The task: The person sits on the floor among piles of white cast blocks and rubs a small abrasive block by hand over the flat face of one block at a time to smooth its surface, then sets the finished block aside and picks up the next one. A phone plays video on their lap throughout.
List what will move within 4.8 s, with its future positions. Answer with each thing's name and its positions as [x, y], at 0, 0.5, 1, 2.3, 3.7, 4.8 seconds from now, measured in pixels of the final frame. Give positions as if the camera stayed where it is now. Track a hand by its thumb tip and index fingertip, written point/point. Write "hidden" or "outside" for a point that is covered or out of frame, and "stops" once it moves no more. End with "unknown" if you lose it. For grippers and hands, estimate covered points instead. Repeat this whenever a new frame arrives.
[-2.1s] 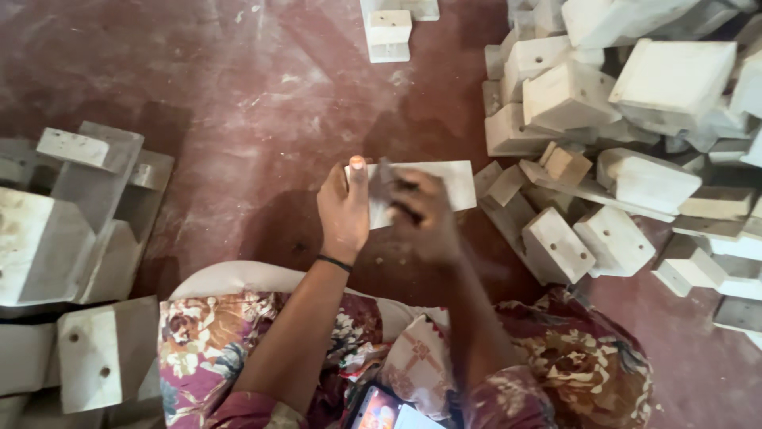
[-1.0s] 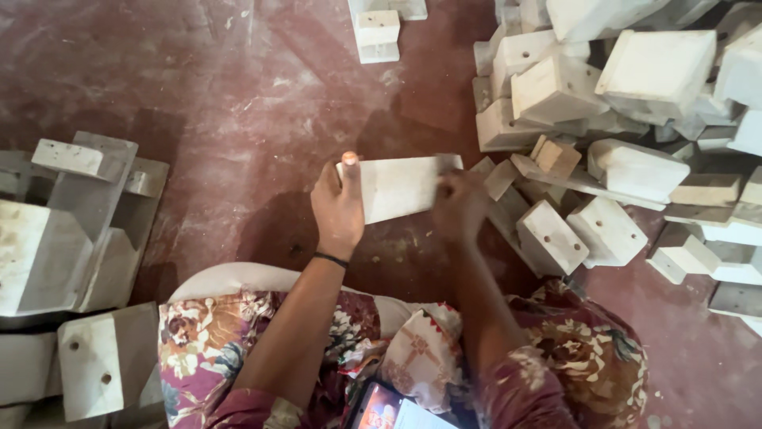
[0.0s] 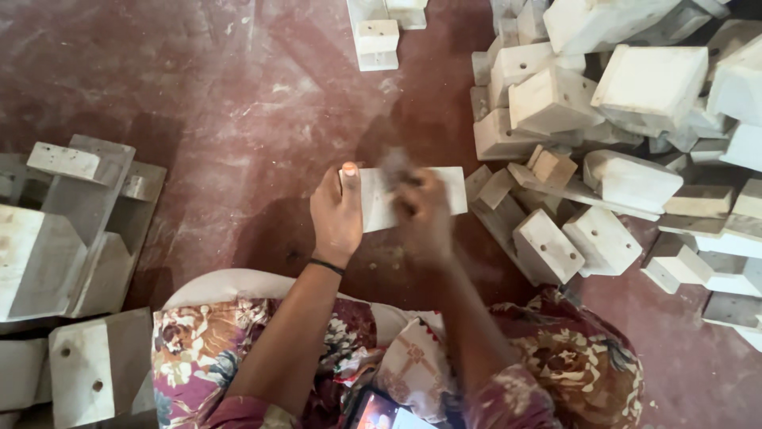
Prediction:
small dark gray abrasive block: [398, 172] [370, 182] [385, 179] [357, 176] [387, 192] [459, 176]
left hand: [352, 166]/[357, 169] [348, 169]/[358, 171] [343, 163]/[354, 184] [349, 176]/[357, 179] [309, 164]/[341, 167] [347, 167]/[365, 168]
right hand: [400, 201]/[403, 190] [380, 213]/[386, 202] [389, 206]/[396, 200] [369, 223]/[366, 200] [392, 226]/[384, 205] [431, 183]/[432, 177]

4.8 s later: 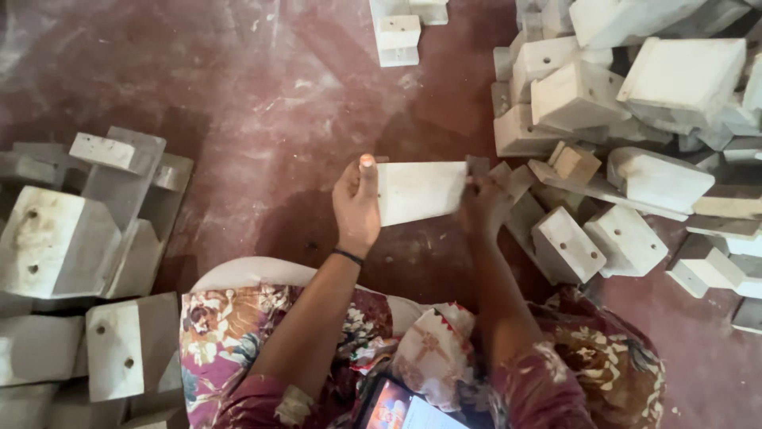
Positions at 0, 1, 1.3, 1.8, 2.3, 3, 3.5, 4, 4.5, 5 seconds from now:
small dark gray abrasive block: [477, 173] [454, 173] [450, 167] [465, 172] [479, 177] [381, 178] [379, 183] [384, 184] [425, 163] [447, 166]
left hand: [366, 162]/[383, 163] [337, 169]/[367, 167] [339, 168]/[366, 169] [347, 163]/[372, 166] [354, 166]/[377, 166] [356, 163]/[381, 164] [352, 160]/[379, 162] [366, 165]/[380, 165] [372, 164]/[379, 167] [365, 159]/[375, 166]
right hand: [449, 180]/[450, 174] [443, 186]/[440, 182] [442, 177]/[439, 170] [455, 177]/[453, 173] [461, 170]/[461, 180] [394, 211]/[393, 200] [387, 211]/[386, 201] [393, 209]/[396, 196] [424, 185]/[428, 177] [444, 181]/[443, 166]

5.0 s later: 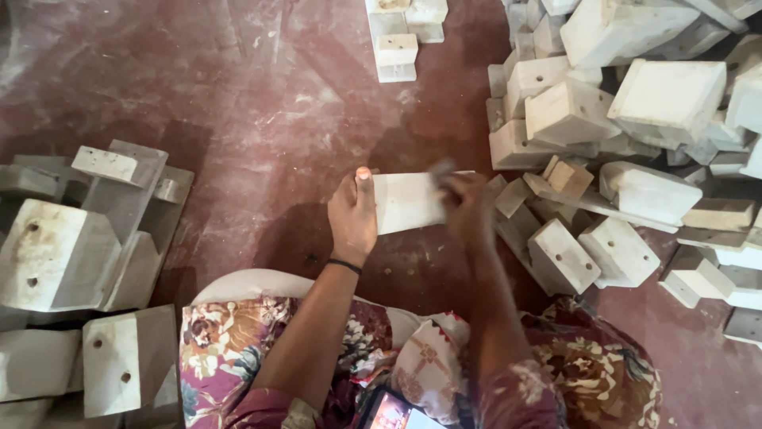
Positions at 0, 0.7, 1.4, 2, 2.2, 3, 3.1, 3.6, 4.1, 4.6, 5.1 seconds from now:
small dark gray abrasive block: [444, 178] [402, 181] [457, 182] [445, 182] [379, 192] [450, 181] [395, 189] [383, 200] [400, 181] [398, 185] [412, 177]
left hand: [364, 171]/[373, 178] [362, 174]/[374, 176] [369, 183]/[382, 173] [362, 180]/[376, 175] [360, 177]/[373, 175] [374, 175]/[385, 174] [376, 178]/[389, 178] [354, 179]/[381, 177] stops
right hand: [440, 193]/[439, 178] [409, 212]/[407, 201] [444, 192]/[444, 180] [440, 189]/[439, 179] [380, 226]/[381, 207] [441, 188]/[439, 190] [405, 213]/[405, 206] [388, 223]/[390, 222] [409, 207]/[413, 196] [402, 212]/[404, 205] [417, 199]/[418, 193]

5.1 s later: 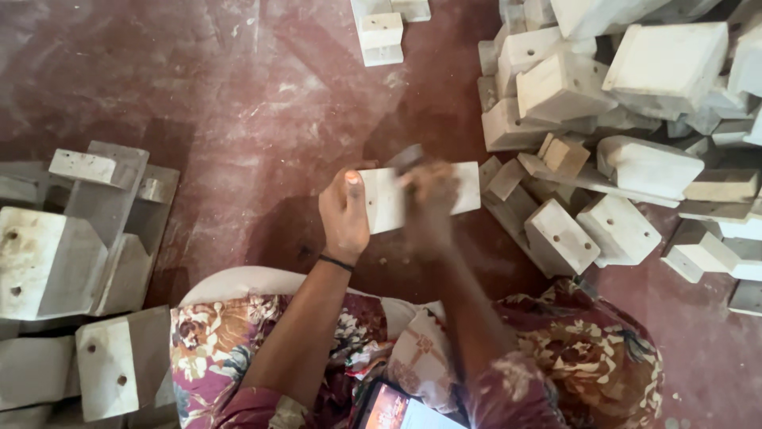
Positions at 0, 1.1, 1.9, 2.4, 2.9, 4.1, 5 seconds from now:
small dark gray abrasive block: [406, 163] [470, 174] [421, 185] [422, 181] [470, 180] [408, 179] [404, 171]
left hand: [354, 175]/[372, 169] [351, 166]/[363, 173] [344, 166]/[361, 166] [346, 170]/[366, 163] [347, 167]/[363, 164] [347, 160]/[355, 170] [347, 166]/[360, 162]
right hand: [411, 186]/[413, 180] [464, 168]/[470, 171] [432, 218]/[413, 185] [429, 219]/[417, 183] [456, 194]/[455, 171] [410, 226]/[411, 185] [398, 222]/[417, 177]

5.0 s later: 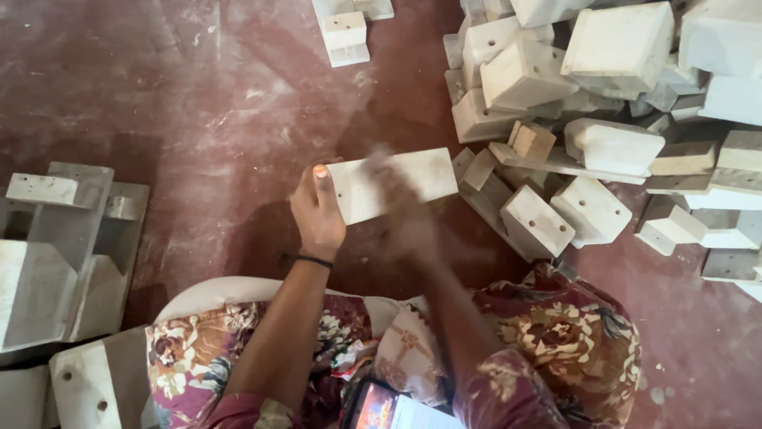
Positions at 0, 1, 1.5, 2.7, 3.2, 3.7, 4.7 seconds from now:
white cast block with flat base and two lugs: [389, 185] [393, 187] [389, 185] [388, 181] [394, 178] [380, 195] [348, 195]
small dark gray abrasive block: [381, 169] [435, 160] [426, 162] [403, 166] [452, 157] [452, 164] [399, 185]
left hand: [321, 168]/[335, 164] [343, 173]/[346, 166] [329, 173]/[340, 165] [335, 161]/[331, 156] [395, 219]/[377, 178] [347, 178]/[325, 188] [320, 195]/[278, 168]
right hand: [380, 220]/[394, 174] [391, 213]/[433, 151] [395, 208]/[417, 158] [399, 204]/[401, 158] [455, 189]/[454, 167] [464, 175]/[464, 162] [396, 227]/[402, 173]

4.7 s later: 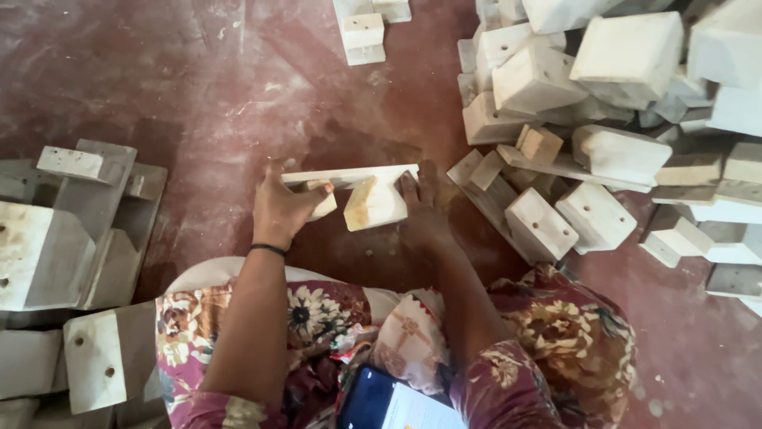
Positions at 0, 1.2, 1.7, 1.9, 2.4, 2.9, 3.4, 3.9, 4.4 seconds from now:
small dark gray abrasive block: [407, 185] [417, 178] [417, 184] [422, 191] [408, 196] [407, 194] [424, 188] [403, 185] [413, 183]
left hand: [329, 189]/[290, 161] [345, 196]/[301, 181] [324, 185]/[287, 187] [330, 192]/[284, 185] [333, 196]/[295, 189] [338, 186]/[311, 187] [347, 198]/[312, 196] stops
right hand: [402, 226]/[410, 174] [427, 198]/[413, 169] [402, 205]/[413, 179] [416, 217]/[421, 183] [403, 224]/[403, 190] [402, 213]/[401, 190] [398, 219]/[407, 192] [393, 221]/[400, 197] [406, 210]/[403, 180]

